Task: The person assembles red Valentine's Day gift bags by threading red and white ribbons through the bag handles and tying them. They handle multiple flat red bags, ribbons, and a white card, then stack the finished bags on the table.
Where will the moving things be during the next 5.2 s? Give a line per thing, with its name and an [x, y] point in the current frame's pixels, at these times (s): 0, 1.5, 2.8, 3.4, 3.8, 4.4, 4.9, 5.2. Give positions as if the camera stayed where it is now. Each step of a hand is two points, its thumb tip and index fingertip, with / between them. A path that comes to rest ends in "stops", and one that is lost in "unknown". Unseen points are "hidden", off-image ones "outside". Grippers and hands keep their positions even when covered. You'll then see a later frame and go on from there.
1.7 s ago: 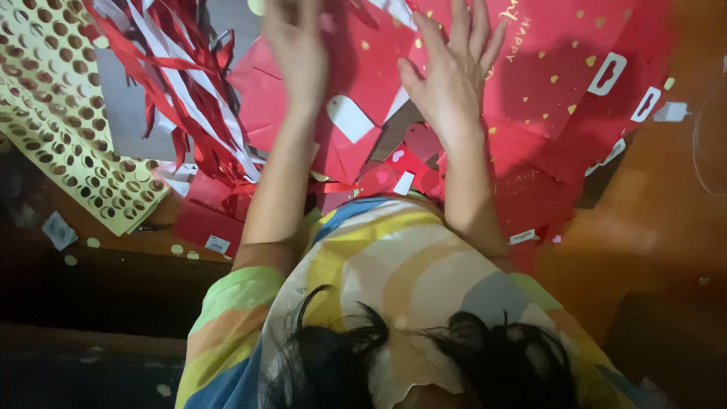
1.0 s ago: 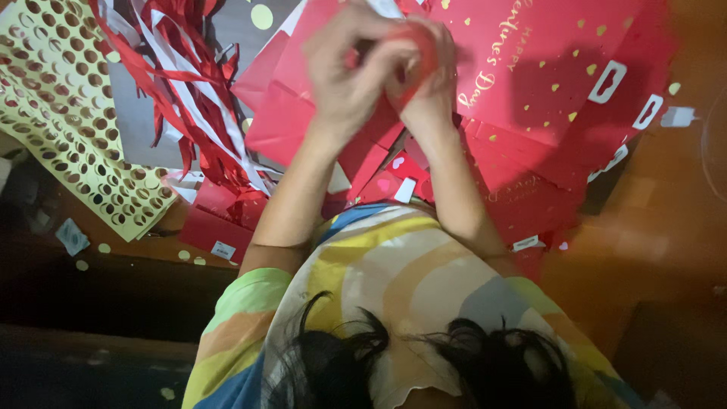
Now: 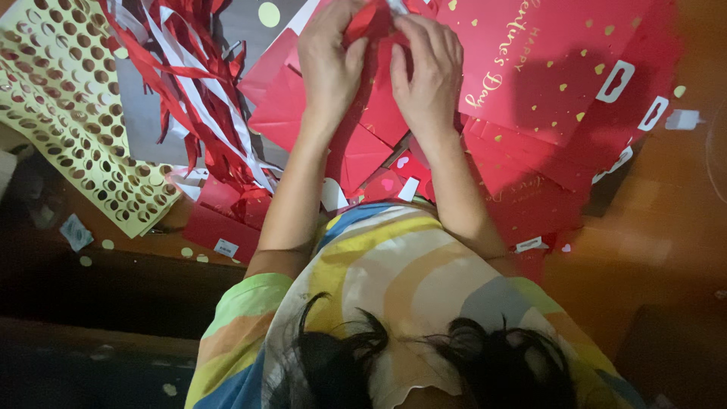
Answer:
red Valentine's gift bag with gold hearts: [346, 97] [345, 64] [340, 59] [336, 35] [320, 42] stops
red ribbon handles: [369, 20] [379, 18] [330, 11] [266, 154] [380, 47] [380, 36] [379, 41] [368, 39]
left hand: [361, 39]/[362, 5] [382, 17]/[385, 13] [342, 3]/[365, 11] [331, 111]/[339, 102] [408, 44]/[389, 32] [403, 32]/[398, 40] [401, 38]/[394, 41] [387, 31]/[382, 25]
right hand: [397, 47]/[400, 19] [417, 38]/[423, 26] [421, 26]/[417, 8] [435, 74]/[432, 74] [428, 72]/[415, 73] [407, 54]/[419, 31] [409, 51]/[410, 38] [403, 65]/[405, 54]

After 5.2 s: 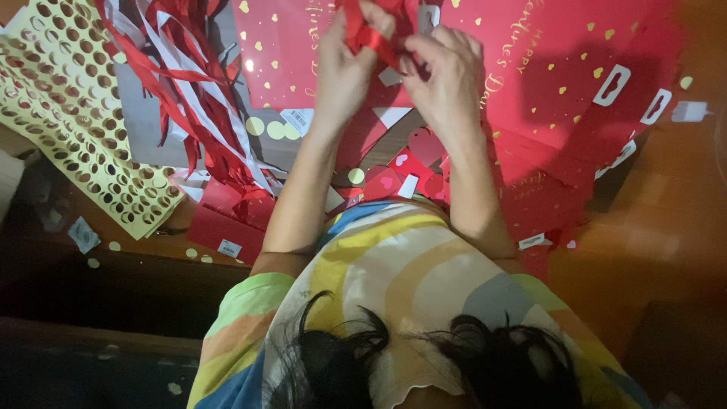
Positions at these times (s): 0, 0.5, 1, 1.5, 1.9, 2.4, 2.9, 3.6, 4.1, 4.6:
red Valentine's gift bag with gold hearts: [318, 40] [326, 41] [322, 27] [315, 25] [312, 18] stops
red ribbon handles: [369, 34] [360, 41] [383, 29] [382, 37] [379, 39] [368, 34] [371, 30] [367, 32] [355, 37] [359, 36]
left hand: [389, 24]/[383, 19] [384, 30]/[363, 20] [402, 38]/[383, 29] [399, 43]/[374, 43] [397, 54]/[369, 56] [386, 47]/[374, 53] [389, 47]/[377, 45] [387, 44]/[375, 45] [375, 50]/[367, 51] [377, 47]/[367, 52]
right hand: [405, 60]/[407, 48] [417, 44]/outside [438, 26]/[426, 7] [427, 33]/[421, 8] [414, 51]/[405, 37] [402, 71]/[408, 70] [405, 47]/[397, 41] [405, 45]/[406, 38] [396, 52]/[394, 41] [397, 48]/[393, 43]

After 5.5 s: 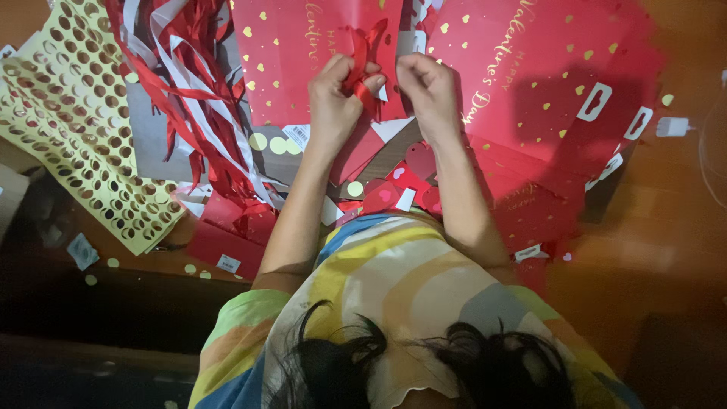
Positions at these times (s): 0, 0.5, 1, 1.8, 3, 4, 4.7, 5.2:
red Valentine's gift bag with gold hearts: [316, 48] [321, 45] [314, 48] [312, 57] [314, 61] [418, 66] [493, 70] [528, 69]
red ribbon handles: [362, 62] [337, 57] [367, 37] [364, 51] [351, 55] [303, 66] [301, 76] [258, 51]
left hand: [379, 80]/[370, 71] [348, 47]/[342, 48] [387, 29]/[383, 14] [371, 48]/[366, 31] [371, 43]/[368, 32] [320, 41]/[313, 37] [288, 94]/[295, 45] [258, 82]/[229, 26]
right hand: [398, 70]/[392, 64] [393, 70]/[399, 34] [397, 61]/[394, 61] [420, 30]/[402, 30] [403, 42]/[401, 34] [502, 55]/[503, 47] [528, 35]/[530, 18] [455, 43]/[456, 26]

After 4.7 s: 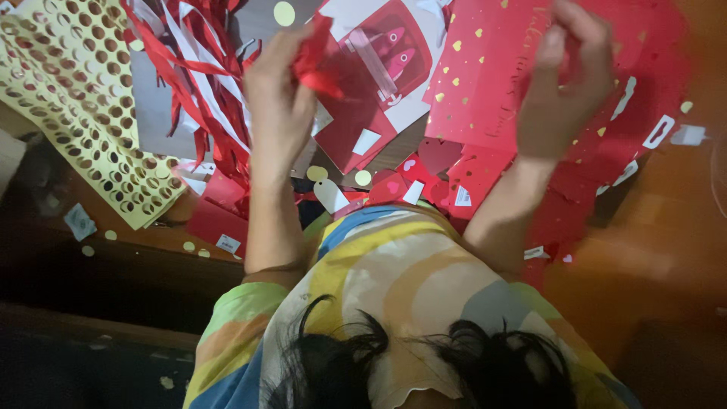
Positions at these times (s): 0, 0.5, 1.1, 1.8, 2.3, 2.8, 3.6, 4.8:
red Valentine's gift bag with gold hearts: [528, 74] [574, 80] stops
red ribbon handles: [316, 59] [278, 26] [268, 19] stops
white and pink 'Packed with Love' gift bag: [363, 80] [363, 80] [363, 80] [363, 80] [363, 71] [355, 70] [347, 81] [344, 60]
white ribbon handle: [434, 20] [434, 20] [434, 20] [434, 20] [410, 39] [388, 24] [357, 25] [401, 23]
left hand: [302, 77]/[313, 27] [272, 62]/[246, 2] [454, 44]/outside [432, 58]/[412, 40] [390, 17]/[396, 26] [364, 16]/[351, 5] [402, 73]/[405, 43] [414, 60]/[404, 54]
right hand: [555, 32]/[559, 14] [477, 34]/[480, 16] [452, 82]/[471, 32] [448, 56]/[444, 17] [416, 67]/[421, 41] [415, 70]/[417, 44] [430, 49]/[425, 30] [431, 58]/[430, 47]

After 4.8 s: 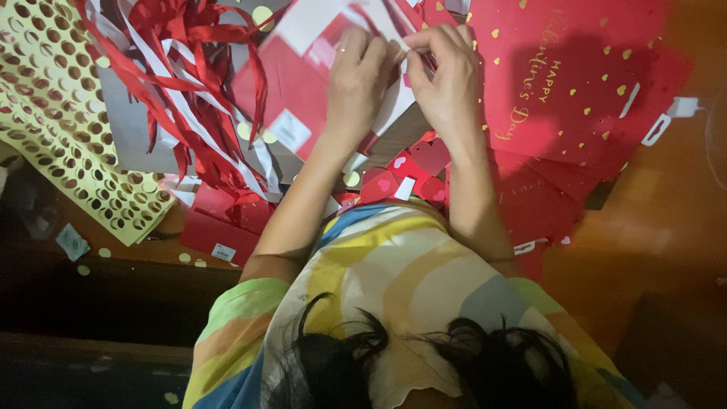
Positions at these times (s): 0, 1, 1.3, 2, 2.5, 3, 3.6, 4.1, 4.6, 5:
white and pink 'Packed with Love' gift bag: [324, 70] [335, 67] [332, 63] [328, 62] [328, 63] [329, 63] [327, 63] [329, 63] [334, 61] [338, 61]
white ribbon handle: [381, 23] [366, 6] outside [349, 8] [349, 31] [329, 0] [343, 3] [356, 34] [365, 33] [362, 36]
left hand: [397, 57]/[387, 51] [394, 59]/[387, 57] [392, 62]/[387, 57] [385, 69]/[381, 52] [380, 65]/[379, 54] [367, 49]/[352, 13] [370, 19]/[367, 5] [360, 47]/[367, 26] [383, 31]/[371, 13] [381, 22]/[370, 12]
right hand: [414, 54]/[412, 43] [411, 57]/[406, 43] [410, 55]/[405, 45] [402, 59]/[399, 52] [398, 58]/[397, 44] [394, 49]/[399, 23] [394, 52]/[395, 24] [375, 17]/[381, 20] [391, 28]/[387, 1] [394, 1]/[387, 1]

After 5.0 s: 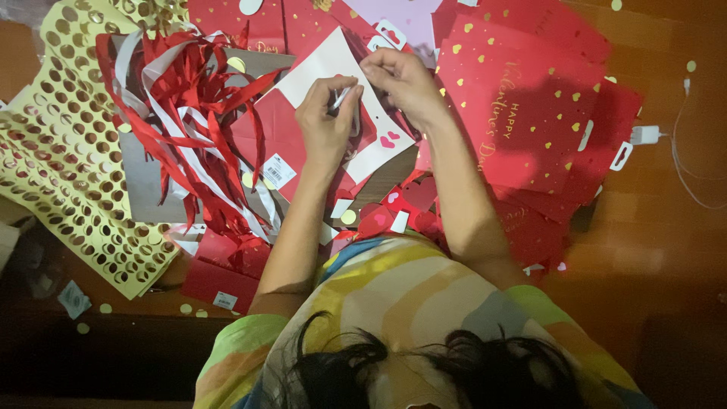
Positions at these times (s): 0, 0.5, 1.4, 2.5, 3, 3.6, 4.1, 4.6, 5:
white and pink 'Packed with Love' gift bag: [325, 119] [326, 117] [326, 117] [346, 81] [322, 81] [326, 77] [328, 76] [325, 82] [297, 93]
white ribbon handle: [343, 100] [343, 87] [349, 99] [215, 73] [215, 73] [215, 73] [215, 73] [215, 73] hidden
white ribbon handle: hidden hidden hidden hidden hidden hidden [391, 65] [389, 84] [338, 84]
left hand: [358, 88]/[349, 81] [360, 85]/[350, 70] [338, 80]/[339, 74] [293, 126]/[277, 119] [383, 102]/[367, 89] [373, 89]/[366, 92] [379, 77]/[374, 67] [388, 72]/[386, 48] [319, 36]/[315, 9]
right hand: [369, 71]/[364, 70] [373, 77]/[366, 70] [360, 75]/[359, 71] [409, 100]/[405, 87] [409, 92]/[399, 84] [399, 81]/[410, 38] [401, 94]/[389, 80] [391, 118]/[388, 111] [392, 108]/[391, 100]

